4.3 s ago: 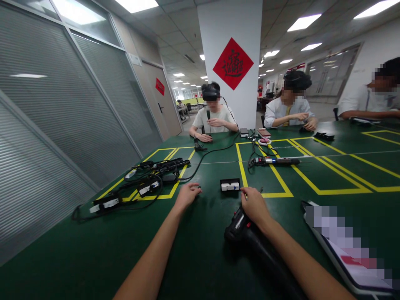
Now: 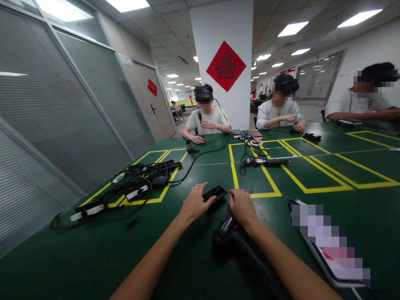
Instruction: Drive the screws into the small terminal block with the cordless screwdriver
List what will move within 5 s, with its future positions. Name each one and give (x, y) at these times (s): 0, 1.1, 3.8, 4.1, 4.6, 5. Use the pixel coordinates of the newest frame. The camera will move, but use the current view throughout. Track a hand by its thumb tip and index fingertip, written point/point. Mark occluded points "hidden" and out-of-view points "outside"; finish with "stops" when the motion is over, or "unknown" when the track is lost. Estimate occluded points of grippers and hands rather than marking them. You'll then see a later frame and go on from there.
black plastic holder: (214, 196) (75, 257) (66, 271) (66, 271) (82, 259) (91, 252)
left hand: (212, 198)/(208, 185) (89, 251)/(79, 233) unknown

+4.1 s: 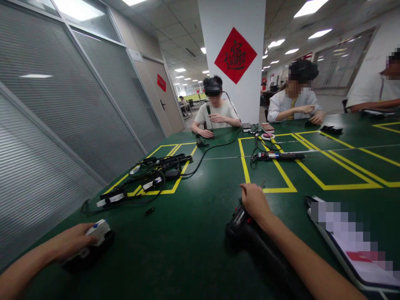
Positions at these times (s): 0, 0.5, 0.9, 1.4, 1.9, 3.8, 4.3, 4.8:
white terminal block: hidden hidden hidden (115, 224) hidden (108, 230) stops
black plastic holder: (93, 253) (106, 241) (114, 235) (121, 229) (114, 239) stops
small black retaining clip: (149, 212) (149, 212) (149, 212) (149, 212) (149, 212) hidden (109, 225) (111, 225)

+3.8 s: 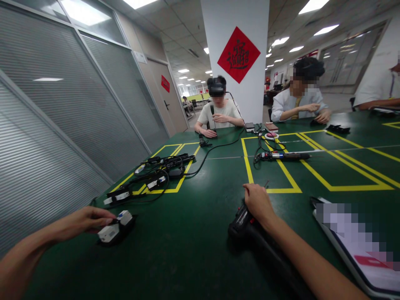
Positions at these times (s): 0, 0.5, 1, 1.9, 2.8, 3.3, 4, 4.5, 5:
white terminal block: (116, 227) (116, 227) (116, 227) (115, 225) (120, 221) (122, 219) (123, 221) (116, 228) (126, 229)
black plastic holder: (121, 235) (121, 235) (121, 235) (122, 232) (125, 229) (127, 228) (127, 229) (121, 235) (132, 232)
small black retaining clip: hidden (116, 221) (118, 221) hidden hidden hidden hidden (117, 229) (129, 226)

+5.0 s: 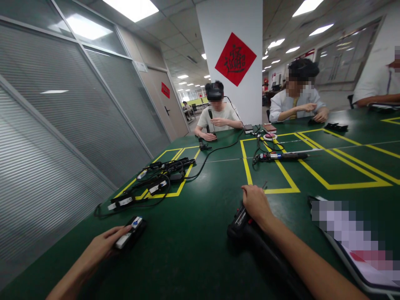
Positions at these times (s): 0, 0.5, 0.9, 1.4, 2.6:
white terminal block: (129, 232) (205, 185) (230, 187) stops
black plastic holder: (134, 236) (209, 187) (228, 183) stops
small black retaining clip: (131, 230) (169, 213) (196, 200) (227, 186) (228, 187)
black and red cordless screwdriver: (239, 223) (239, 223) (239, 223) (241, 220) (282, 209)
left hand: (128, 224)/(129, 226) (206, 182)/(207, 183) (230, 189)/(228, 181) (229, 191)/(228, 181) (229, 192)/(229, 182)
right hand: (242, 192)/(242, 188) (242, 191)/(242, 187) (243, 189)/(243, 185) (246, 238)/(248, 209) (270, 220)/(272, 239)

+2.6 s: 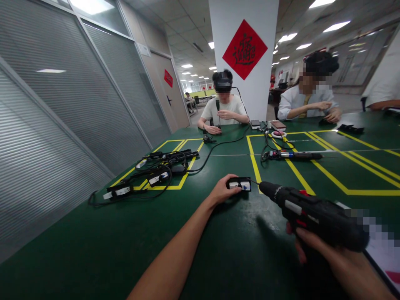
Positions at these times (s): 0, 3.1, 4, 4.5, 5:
black and red cordless screwdriver: (311, 215) (311, 235) hidden hidden (308, 233)
right hand: (301, 228)/(302, 251) (294, 251)/(288, 248) unknown

